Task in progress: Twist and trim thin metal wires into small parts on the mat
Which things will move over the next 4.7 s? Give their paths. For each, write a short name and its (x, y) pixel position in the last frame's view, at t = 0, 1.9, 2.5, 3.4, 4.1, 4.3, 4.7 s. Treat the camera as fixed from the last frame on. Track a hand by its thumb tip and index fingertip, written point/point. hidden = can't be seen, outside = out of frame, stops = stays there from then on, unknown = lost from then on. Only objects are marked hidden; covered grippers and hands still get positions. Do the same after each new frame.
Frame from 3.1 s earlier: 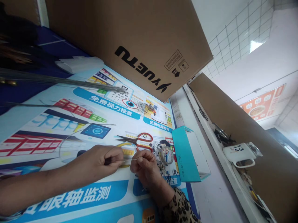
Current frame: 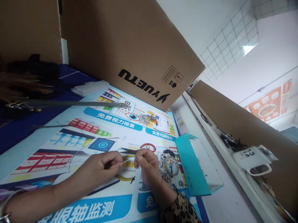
right hand: (138, 156)/(138, 159) (134, 158)/(130, 162) (130, 162)/(125, 165) (129, 163)/(124, 166) stops

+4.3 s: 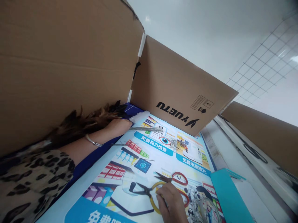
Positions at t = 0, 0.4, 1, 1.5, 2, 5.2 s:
right hand: (160, 194)/(156, 196) (160, 193)/(156, 196) (160, 193)/(156, 196) (160, 194)/(157, 196) (160, 194)/(157, 196) (212, 213)/(211, 217)

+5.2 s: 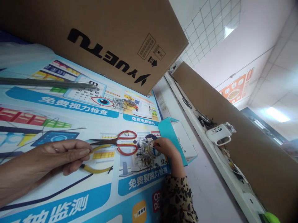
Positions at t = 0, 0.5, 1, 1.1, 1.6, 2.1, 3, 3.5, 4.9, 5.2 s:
thin metal wire: hidden hidden (94, 149) (94, 149) (93, 149) (94, 149) (94, 148) (97, 152) (100, 154) (100, 154)
right hand: (157, 146)/(156, 148) (155, 146)/(155, 147) (157, 147)/(156, 150) (157, 147)/(157, 149) (156, 144)/(156, 147) (156, 144)/(156, 147) (153, 141)/(153, 142) (116, 146)/(117, 150) (111, 149)/(108, 154) (110, 148)/(108, 153)

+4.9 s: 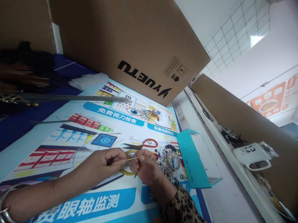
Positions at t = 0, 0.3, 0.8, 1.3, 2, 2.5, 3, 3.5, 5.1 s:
thin metal wire: (131, 159) (131, 159) (130, 159) (130, 159) (131, 159) (131, 158) (132, 158) (131, 160) (131, 147)
left hand: (124, 161)/(122, 166) (123, 161)/(121, 165) (123, 161)/(119, 166) (122, 163)/(120, 168) (125, 161)/(122, 166) (126, 160)/(121, 167) (127, 160)/(122, 166) (129, 162)/(124, 166) (125, 150)/(119, 154)
right hand: (140, 156)/(137, 160) (140, 155)/(136, 159) (139, 156)/(137, 159) (139, 156)/(136, 160) (140, 155)/(137, 159) (140, 154)/(138, 157) (140, 153)/(138, 157) (140, 153)/(139, 157) (146, 149)/(146, 153)

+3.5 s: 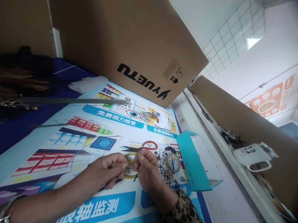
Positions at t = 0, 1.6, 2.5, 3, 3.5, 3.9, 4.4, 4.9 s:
thin metal wire: (130, 163) (130, 150) hidden hidden hidden hidden hidden hidden
left hand: (129, 164)/(123, 169) (125, 153)/(119, 157) (62, 126)/(56, 130) (63, 137)/(61, 140) stops
right hand: (140, 156)/(139, 159) (146, 151)/(145, 156) (131, 161)/(132, 165) (130, 163)/(130, 167) stops

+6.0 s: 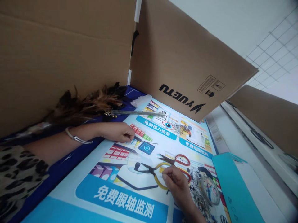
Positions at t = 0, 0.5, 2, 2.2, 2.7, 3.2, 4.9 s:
thin metal wire: hidden hidden (140, 134) (163, 166) (167, 173) (168, 174) hidden
left hand: (127, 141)/(126, 143) (130, 144)/(128, 143) (139, 138)/(137, 139) (165, 163)/(158, 167) (170, 167)/(166, 180) (171, 166)/(166, 181) unknown
right hand: (164, 174)/(163, 178) (164, 174)/(163, 179) (163, 176)/(161, 179) (168, 175)/(166, 174) (173, 174)/(169, 176) (174, 173)/(170, 175) (212, 191)/(211, 197)

